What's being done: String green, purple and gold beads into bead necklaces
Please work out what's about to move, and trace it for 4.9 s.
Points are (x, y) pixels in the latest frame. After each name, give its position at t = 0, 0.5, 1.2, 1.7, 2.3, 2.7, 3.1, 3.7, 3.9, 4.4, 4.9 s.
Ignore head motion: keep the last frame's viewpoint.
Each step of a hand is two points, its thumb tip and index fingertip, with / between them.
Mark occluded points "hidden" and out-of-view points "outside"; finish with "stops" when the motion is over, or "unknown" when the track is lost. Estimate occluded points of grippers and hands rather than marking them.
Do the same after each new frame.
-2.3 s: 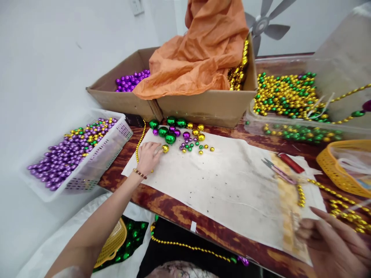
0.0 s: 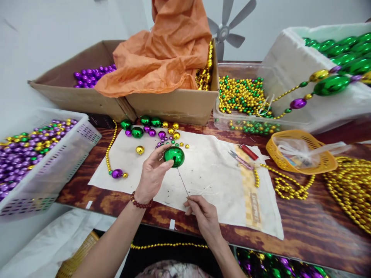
long needle with thread: (183, 183) (183, 184) (177, 184) (176, 184) (177, 166) (181, 168) (191, 165) (191, 168) (191, 169) (182, 176) (181, 180)
large green oval bead: (174, 157) (177, 167) (170, 162) (172, 166) (180, 174) (183, 172) (193, 175) (193, 177) (192, 177) (185, 184) (183, 186)
small purple bead: hidden hidden hidden hidden hidden hidden hidden hidden (155, 142) (168, 155) (168, 156)
left hand: (173, 160)/(171, 146) (178, 174)/(174, 156) (169, 165)/(166, 152) (173, 173)/(168, 156) (180, 179)/(176, 165) (185, 177)/(180, 162) (176, 154)/(178, 150) (157, 147)/(159, 145) (157, 145)/(158, 142) (169, 153)/(170, 149) (167, 152)/(170, 152)
right hand: (191, 201)/(186, 201) (188, 197)/(183, 197) (184, 201)/(180, 204) (182, 201)/(177, 202) (185, 195)/(181, 195) (188, 189)/(185, 190) (196, 186)/(195, 190) (196, 188)/(195, 192) (196, 188)/(195, 193) (192, 197)/(190, 202) (191, 198)/(189, 204)

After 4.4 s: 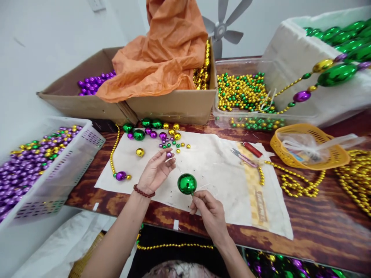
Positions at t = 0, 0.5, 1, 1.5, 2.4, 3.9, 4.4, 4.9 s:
long needle with thread: (184, 176) (183, 180) (181, 176) (182, 179) (201, 176) hidden hidden (267, 185)
large green oval bead: (187, 184) (184, 186) (184, 181) (185, 185) (184, 187) (133, 174) (132, 174) (130, 175)
small purple bead: (169, 155) (168, 157) (168, 157) (168, 157) (193, 177) (141, 174) stops
left hand: (169, 153)/(170, 150) (167, 153)/(170, 153) (169, 154)/(171, 156) (168, 155)/(171, 153) (199, 170)/(199, 175) (145, 173)/(145, 170) (145, 177)/(143, 178) (142, 151)/(137, 149)
right hand: (194, 197)/(192, 202) (193, 198)/(191, 204) (192, 195)/(191, 197) (194, 197)/(193, 200) (202, 182)/(202, 179) unknown

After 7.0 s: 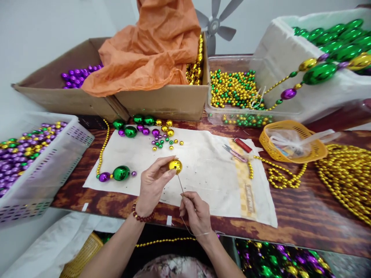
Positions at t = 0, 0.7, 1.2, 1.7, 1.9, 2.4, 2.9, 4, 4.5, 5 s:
long needle with thread: (180, 181) (178, 185) (176, 183) (173, 187) (174, 186) (174, 185) (171, 184) (174, 183) (180, 180) (180, 180)
gold oval bead: (175, 166) (171, 164) (172, 165) (166, 163) (169, 164) (169, 167) (162, 160) (167, 166) (159, 144) (153, 141)
left hand: (175, 170)/(174, 157) (172, 165)/(170, 156) (173, 168)/(170, 160) (170, 162)/(166, 156) (172, 164)/(167, 158) (172, 168)/(168, 161) (160, 160)/(161, 151) (166, 166)/(169, 157) (160, 146)/(160, 140) (165, 136)/(162, 132)
right hand: (185, 198)/(180, 198) (182, 201)/(178, 203) (180, 199)/(176, 200) (178, 207)/(173, 207) (179, 206)/(175, 205) (178, 200)/(173, 200) (178, 204)/(173, 201) (179, 200)/(174, 198) (190, 198)/(184, 196) (190, 198)/(184, 196)

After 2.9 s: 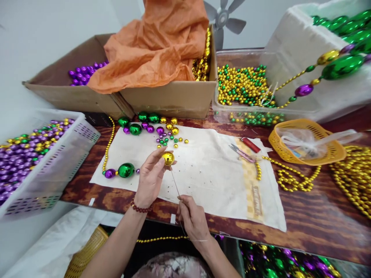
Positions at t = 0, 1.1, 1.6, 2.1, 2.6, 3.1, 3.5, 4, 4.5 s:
long needle with thread: (175, 183) (178, 182) (184, 179) (184, 179) (188, 177) (188, 174) (177, 182) stops
gold oval bead: (168, 158) (173, 165) (163, 142) (158, 139) (153, 136) stops
gold oval bead: (169, 126) (169, 126) (169, 126) (169, 126) (170, 124) (170, 157) (163, 159) (158, 159) (163, 165)
left hand: (165, 159)/(166, 149) (171, 165)/(174, 156) (164, 144)/(164, 138) (169, 134)/(167, 130) (179, 135)/(176, 129) (170, 162)/(169, 151) (161, 160)/(162, 151) (155, 159)/(157, 149) (160, 165)/(163, 155)
right hand: (182, 203)/(176, 200) (183, 199)/(178, 196) (194, 197)/(188, 195) (194, 198)/(188, 195) (197, 196)/(191, 193) (191, 196)/(188, 196) (185, 203)/(181, 203) (183, 204)/(179, 204) (181, 200)/(177, 202)

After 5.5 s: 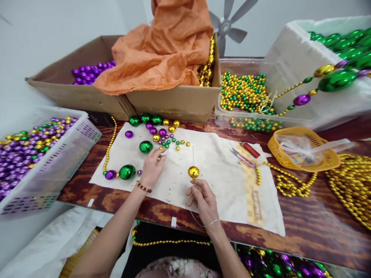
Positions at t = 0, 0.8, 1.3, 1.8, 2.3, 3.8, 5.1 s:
long needle with thread: (194, 164) (184, 169) (182, 177) (183, 177) (185, 173) (193, 162) (190, 169)
gold oval bead: (194, 172) (188, 177) (185, 183) (186, 183) (187, 177) (229, 197) (229, 197)
small green bead: hidden (172, 146) (174, 153) (175, 154) (185, 168) (220, 184) (220, 184)
purple oval bead: (163, 133) (163, 133) (163, 133) (163, 133) (163, 133) (179, 142) (182, 150)
large green oval bead: (146, 147) (144, 153) (148, 154) stops
left hand: (167, 157)/(169, 151) (172, 149)/(171, 147) (173, 153)/(173, 151) (175, 154)/(173, 151) (184, 162)/(183, 163) (177, 139)/(178, 136) (182, 149)/(181, 143)
right hand: (193, 186)/(190, 186) (191, 188)/(188, 191) (189, 195)/(186, 198) (190, 195)/(187, 198) (192, 190)/(188, 190) (200, 183)/(193, 180) (197, 187)/(191, 186)

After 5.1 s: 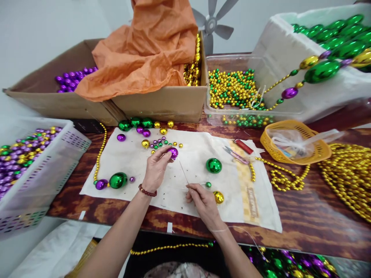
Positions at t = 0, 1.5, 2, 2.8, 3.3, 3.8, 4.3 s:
long needle with thread: (183, 171) (185, 177) (186, 180) (180, 183) (180, 181) (179, 184) (176, 183)
purple oval bead: (173, 153) (178, 161) (180, 166) (169, 161) (172, 166) (172, 167) (163, 160)
left hand: (172, 152)/(172, 146) (178, 162)/(176, 155) (181, 168)/(178, 160) (171, 162)/(168, 155) (175, 167)/(170, 160) (177, 170)/(169, 162) (166, 161)/(160, 156)
right hand: (191, 190)/(185, 189) (192, 191)/(187, 192) (192, 192)/(187, 195) (189, 200)/(184, 202) (186, 195)/(181, 196) (184, 197)/(179, 199) (185, 200)/(179, 201)

